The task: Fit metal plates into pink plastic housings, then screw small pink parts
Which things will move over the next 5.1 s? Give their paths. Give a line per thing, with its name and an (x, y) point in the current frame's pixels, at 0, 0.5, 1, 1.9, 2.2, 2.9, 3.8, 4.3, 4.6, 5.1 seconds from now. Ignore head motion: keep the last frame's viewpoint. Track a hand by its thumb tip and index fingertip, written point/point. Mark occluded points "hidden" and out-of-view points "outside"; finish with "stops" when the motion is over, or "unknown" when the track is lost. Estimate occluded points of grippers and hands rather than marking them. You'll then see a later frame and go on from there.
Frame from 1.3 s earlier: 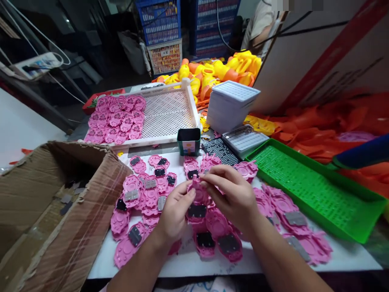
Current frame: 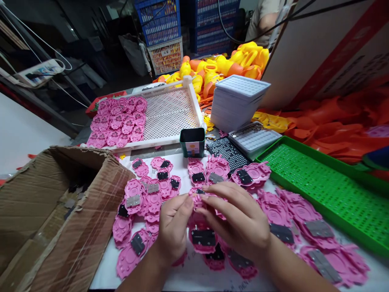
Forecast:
pink plastic housing with black plate: (202, 223) (198, 227) (187, 221) hidden hidden hidden (165, 175) (170, 186) (179, 183) (189, 187)
left hand: (190, 198)/(197, 215) (193, 199)/(199, 204) (180, 189)/(189, 196) (155, 176)/(157, 171) (178, 186)/(178, 177) (176, 186)/(164, 172) (174, 179)/(157, 161) (174, 177)/(164, 171) (177, 181)/(168, 172) (189, 185)/(176, 177)
right hand: (205, 207)/(204, 201) (204, 222)/(197, 207) (209, 221)/(208, 195) (190, 182)/(185, 174) (196, 182)/(193, 176) (217, 132)/(219, 135) (210, 137)/(212, 133) (225, 115)/(223, 116) (223, 170)/(218, 166) (216, 183)/(210, 181)

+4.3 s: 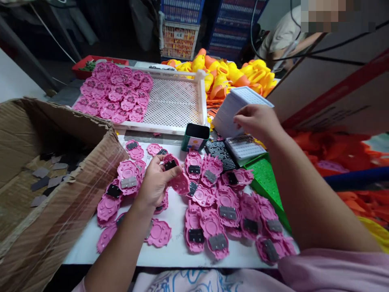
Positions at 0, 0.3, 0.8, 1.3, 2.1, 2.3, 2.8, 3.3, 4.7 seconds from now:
pink plastic housing with black plate: (174, 174) (186, 172) (197, 177) (202, 180) (206, 185) (205, 184) (192, 181) (193, 190) (211, 196)
left hand: (183, 166)/(168, 158) (189, 170)/(174, 159) (199, 175)/(184, 166) (199, 178)/(184, 166) (205, 183)/(192, 172) (201, 179)/(191, 172) (183, 192)/(185, 171) (182, 197)/(186, 180) (217, 203)/(206, 174)
right hand: (235, 119)/(231, 120) (235, 168)/(229, 164) (221, 178)/(214, 175) (227, 180)/(219, 175) (225, 186)/(222, 190) (229, 191)/(224, 191) (152, 142)/(154, 138) (152, 148)/(155, 142) (220, 184)/(215, 176)

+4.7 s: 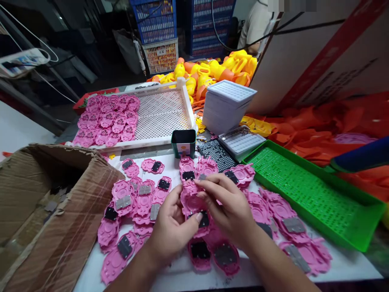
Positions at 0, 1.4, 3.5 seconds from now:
pink plastic housing with black plate: (194, 207) (183, 230) hidden
left hand: (204, 212)/(191, 182) (180, 204)/(183, 208) unknown
right hand: (202, 192)/(193, 184) (194, 232)/(188, 204) (309, 239)/(302, 215)

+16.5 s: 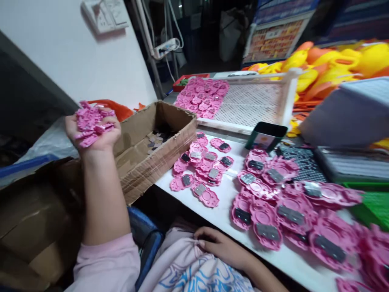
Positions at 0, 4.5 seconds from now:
handful of small pink plastic parts: (92, 123) (235, 132)
left hand: (72, 109)/(84, 107) (232, 132)/(226, 134)

